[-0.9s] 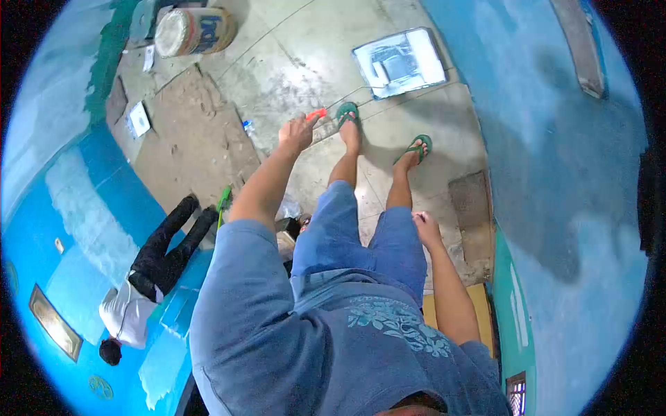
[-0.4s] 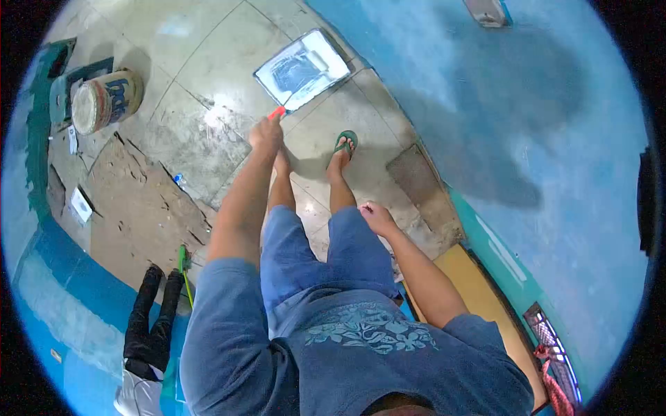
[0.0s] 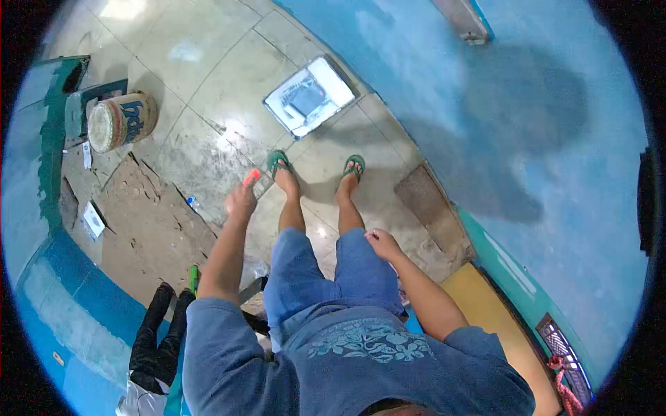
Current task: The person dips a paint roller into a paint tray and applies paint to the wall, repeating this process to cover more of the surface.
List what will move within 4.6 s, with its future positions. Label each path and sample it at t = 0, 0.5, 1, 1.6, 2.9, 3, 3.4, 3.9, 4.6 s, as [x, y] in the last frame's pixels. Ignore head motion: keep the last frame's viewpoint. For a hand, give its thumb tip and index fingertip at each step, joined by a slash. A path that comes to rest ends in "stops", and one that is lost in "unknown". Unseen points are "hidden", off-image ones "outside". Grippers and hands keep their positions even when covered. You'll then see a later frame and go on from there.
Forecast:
long paint roller with orange handle: [274, 156] [294, 123] [277, 160] [303, 209] [433, 219] [418, 196] [419, 191] [408, 169] [416, 187]
left hand: [249, 190]/[253, 176] [283, 158]/[283, 153] [268, 206]/[264, 203] [302, 259]/[298, 252] [428, 261]/[423, 248] [414, 235]/[409, 223] [421, 223]/[414, 214] [408, 187]/[409, 187] [412, 206]/[413, 206]
right hand: [367, 236]/[367, 237] [367, 231]/[367, 231] [382, 237]/[382, 235] [414, 238]/[413, 236] [455, 257]/[453, 257] stops

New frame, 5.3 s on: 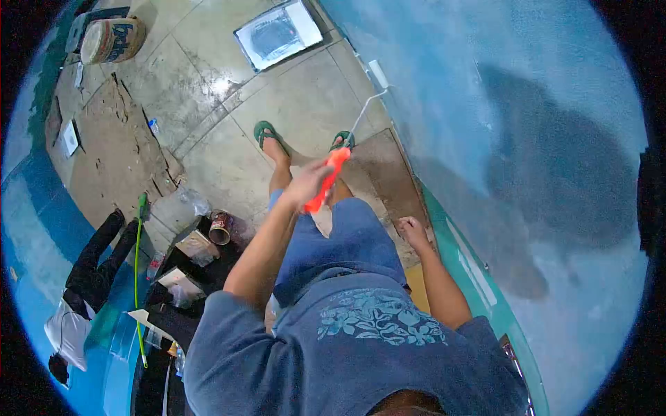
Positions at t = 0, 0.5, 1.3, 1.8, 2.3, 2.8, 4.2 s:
long paint roller with orange handle: [352, 132] [359, 141] [370, 164] [355, 117] [361, 155] [341, 126] [293, 41]
left hand: [333, 167]/[339, 167] [343, 176]/[348, 179] [353, 225]/[355, 206] [351, 153]/[352, 158] [341, 221]/[342, 202] [319, 200]/[323, 188] [291, 83]/[292, 77]
right hand: [401, 222]/[398, 222] [401, 225]/[398, 225] [400, 223]/[398, 223] [403, 218]/[400, 216] [404, 218]/[401, 217] [388, 213]/[385, 213] [393, 221]/[392, 222]

